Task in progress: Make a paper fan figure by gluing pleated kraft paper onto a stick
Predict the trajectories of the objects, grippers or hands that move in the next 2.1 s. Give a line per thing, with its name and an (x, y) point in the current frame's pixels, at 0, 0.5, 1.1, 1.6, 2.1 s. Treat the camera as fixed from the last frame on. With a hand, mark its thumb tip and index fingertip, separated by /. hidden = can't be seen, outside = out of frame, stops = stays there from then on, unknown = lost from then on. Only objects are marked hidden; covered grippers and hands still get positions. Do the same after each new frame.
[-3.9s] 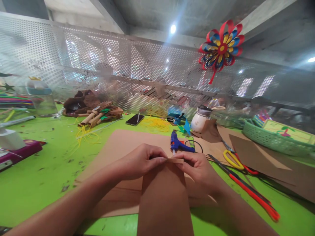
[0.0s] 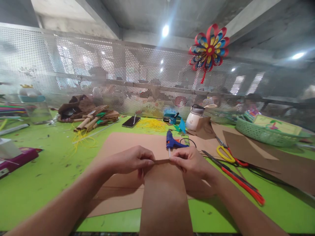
long brown kraft paper strip: (165, 198) (163, 200) (161, 201) (161, 206) (162, 207)
left hand: (157, 166)/(150, 173) (158, 167)/(153, 172) (160, 166)/(157, 172) (156, 164)/(149, 170) (158, 163)/(148, 170)

